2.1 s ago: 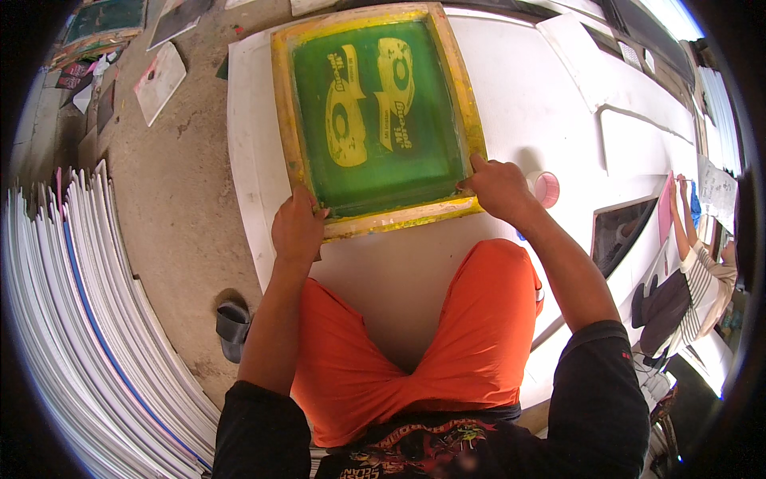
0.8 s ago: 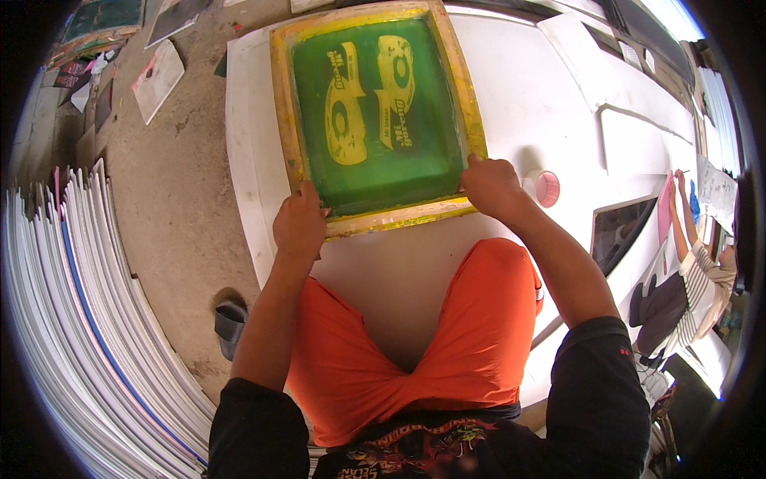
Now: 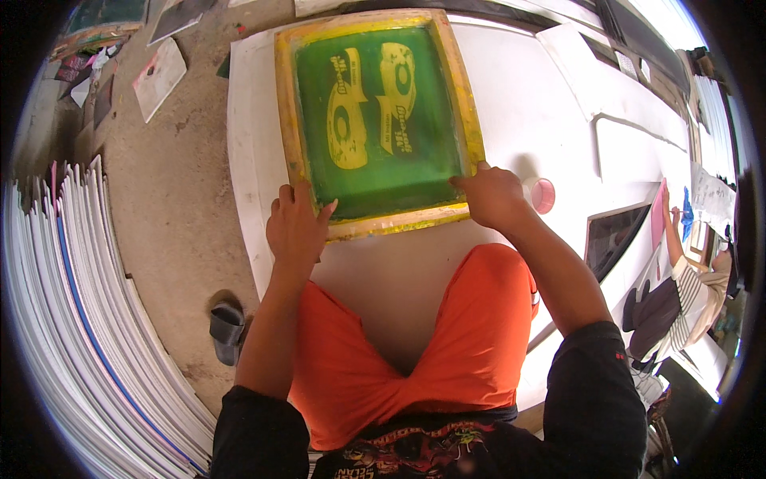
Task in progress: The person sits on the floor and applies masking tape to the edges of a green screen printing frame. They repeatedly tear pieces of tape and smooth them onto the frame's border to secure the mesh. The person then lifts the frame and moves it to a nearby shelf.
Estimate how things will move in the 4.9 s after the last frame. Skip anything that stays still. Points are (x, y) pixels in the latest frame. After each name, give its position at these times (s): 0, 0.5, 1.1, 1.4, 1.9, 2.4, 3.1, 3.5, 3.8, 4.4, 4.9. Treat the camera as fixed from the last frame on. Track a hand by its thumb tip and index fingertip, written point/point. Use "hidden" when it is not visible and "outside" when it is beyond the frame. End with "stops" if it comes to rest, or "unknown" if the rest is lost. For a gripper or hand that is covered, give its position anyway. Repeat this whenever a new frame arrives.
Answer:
left hand: (330, 206)/(306, 189) (391, 248)/(380, 209) (387, 243)/(373, 213) (374, 249)/(355, 219) (371, 247)/(356, 216) (349, 243)/(334, 208) (325, 222)/(316, 225) (320, 212)/(308, 220) (315, 197)/(302, 210) (319, 192)/(302, 204) (322, 194)/(302, 203)
right hand: (478, 196)/(469, 188) (438, 226)/(436, 214) (398, 238)/(395, 217) (425, 221)/(414, 209) (450, 206)/(446, 203) (423, 215)/(421, 208) (362, 222)/(362, 216) (353, 226)/(353, 217) (358, 234)/(348, 222) (338, 246)/(336, 230) (339, 247)/(338, 224)

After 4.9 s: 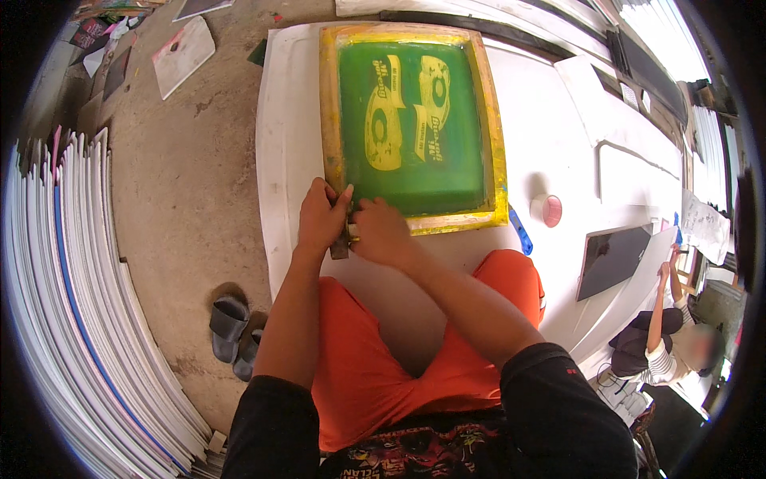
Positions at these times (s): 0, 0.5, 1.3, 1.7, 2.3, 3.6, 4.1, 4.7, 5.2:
left hand: (351, 192)/(329, 198) (351, 207)/(328, 193) (358, 200)/(328, 194) (493, 229)/(471, 203) (496, 228)/(482, 207) (478, 230)/(484, 209) (474, 228)/(480, 207) (458, 231)/(458, 208) (427, 230)/(430, 214)
right hand: (360, 245)/(361, 223) (435, 211)/(434, 208) (492, 177)/(494, 175) (492, 179)/(505, 188) (480, 196)/(497, 190) (490, 199)/(499, 193) (485, 190)/(500, 185) (487, 202)/(502, 194) (466, 223)/(464, 216)

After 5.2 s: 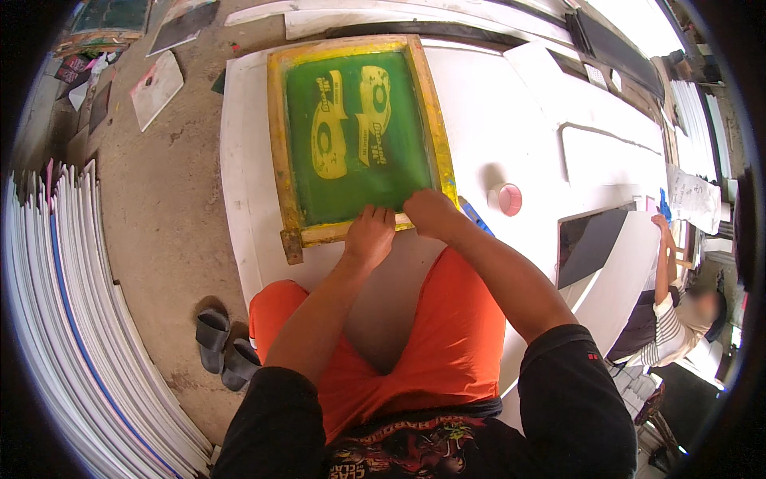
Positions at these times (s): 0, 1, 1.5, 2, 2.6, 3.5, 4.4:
left hand: (385, 233)/(386, 216) (341, 240)/(338, 225) (338, 242)/(328, 228) (324, 246)/(317, 224) (315, 247)/(305, 215) (308, 264)/(308, 217) (325, 247)/(324, 217)
right hand: (422, 222)/(420, 215) (416, 220)/(413, 217) (394, 225)/(392, 220) (351, 234)/(348, 222) (336, 243)/(329, 226) (320, 245)/(319, 230) (418, 236)/(421, 205)

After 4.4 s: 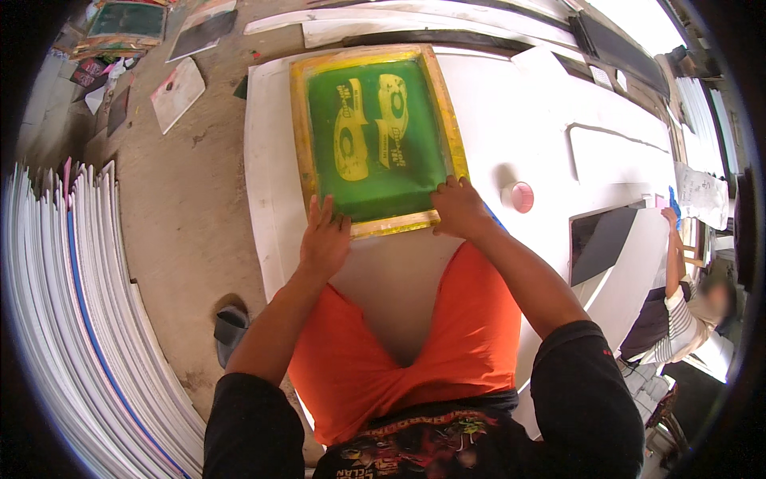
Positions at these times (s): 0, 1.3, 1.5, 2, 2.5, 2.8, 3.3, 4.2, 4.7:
roll of clear tape: (518, 196) (518, 196) (516, 195) (483, 194) (411, 312) (365, 340) (343, 347) (346, 388) (387, 396)
left hand: (346, 246)/(346, 216) (345, 243)/(336, 214) (362, 240)/(344, 208) (421, 214)/(396, 187) (401, 288)/(383, 258) (332, 316)/(332, 307) (276, 349)/(283, 342) (205, 394)/(213, 391) (208, 378)/(214, 371)
right hand: (436, 235)/(438, 205) (483, 210)/(491, 194) (507, 212)/(513, 197) (485, 213)/(498, 171) (423, 324)/(427, 311) (376, 355)/(363, 327) (346, 352)/(326, 329) (354, 390)/(328, 376) (394, 401)/(378, 371)

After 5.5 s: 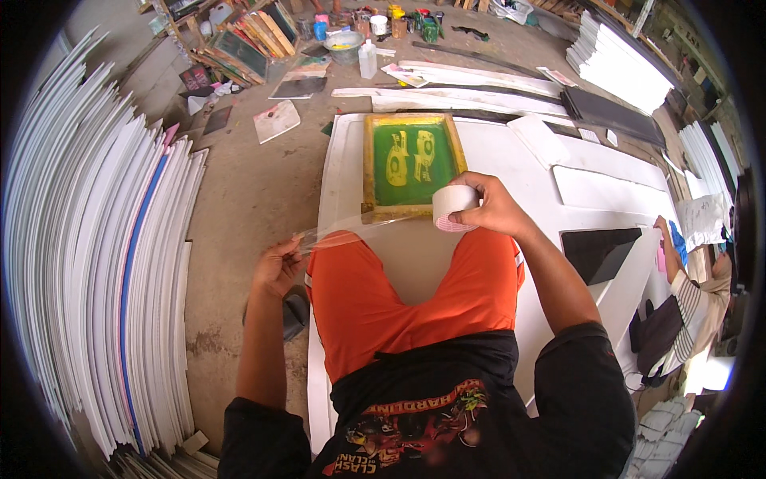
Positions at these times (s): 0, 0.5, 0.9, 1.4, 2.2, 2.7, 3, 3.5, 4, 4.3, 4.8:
roll of clear tape: (456, 208) (467, 206) (493, 211) (516, 214) (492, 216) (485, 216) stops
blue utility knife: (492, 214) (492, 214) (492, 214) (492, 214) (492, 214) (492, 214) (492, 214) (492, 214) (500, 228) (506, 211) (477, 192)
left hand: (294, 236)/(295, 239) (286, 227)/(293, 226) (294, 218)/(300, 217) (327, 202)/(331, 204) (354, 218)/(351, 224) stops
right hand: (453, 217)/(449, 192) (475, 218)/(471, 185) (499, 223)/(495, 201) (516, 231)/(513, 204) (489, 227)/(488, 211) (481, 226)/(480, 211) (480, 225)/(480, 204) (480, 220)/(482, 193) (505, 248)/(511, 240) (510, 238)/(512, 229) (484, 217)/(479, 213)

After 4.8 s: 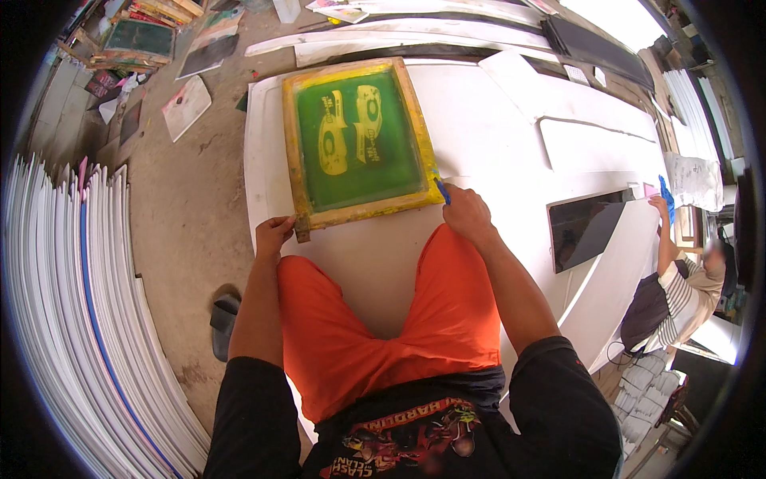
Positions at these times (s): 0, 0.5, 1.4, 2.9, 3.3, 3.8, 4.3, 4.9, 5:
blue utility knife: (444, 192) (438, 191) (448, 207) (473, 195) stops
strip of clear tape: hidden hidden hidden (360, 183) (328, 193) (321, 193) (330, 194) (369, 195) (369, 195)
left hand: (292, 217)/(291, 220) (292, 217)/(291, 220) (293, 216)/(291, 220) (286, 179)/(282, 178) (286, 184)/(282, 177) (230, 193)/(225, 184) (228, 192)/(228, 187) (293, 202)/(288, 204) (294, 202)/(289, 205)
right hand: (454, 205)/(448, 195) (448, 204)/(443, 193) (460, 212)/(455, 197) (470, 197)/(472, 171) (350, 209)/(326, 174) (405, 208)/(399, 202) (428, 205)/(424, 195) (443, 180)/(445, 183) (442, 180)/(443, 181)

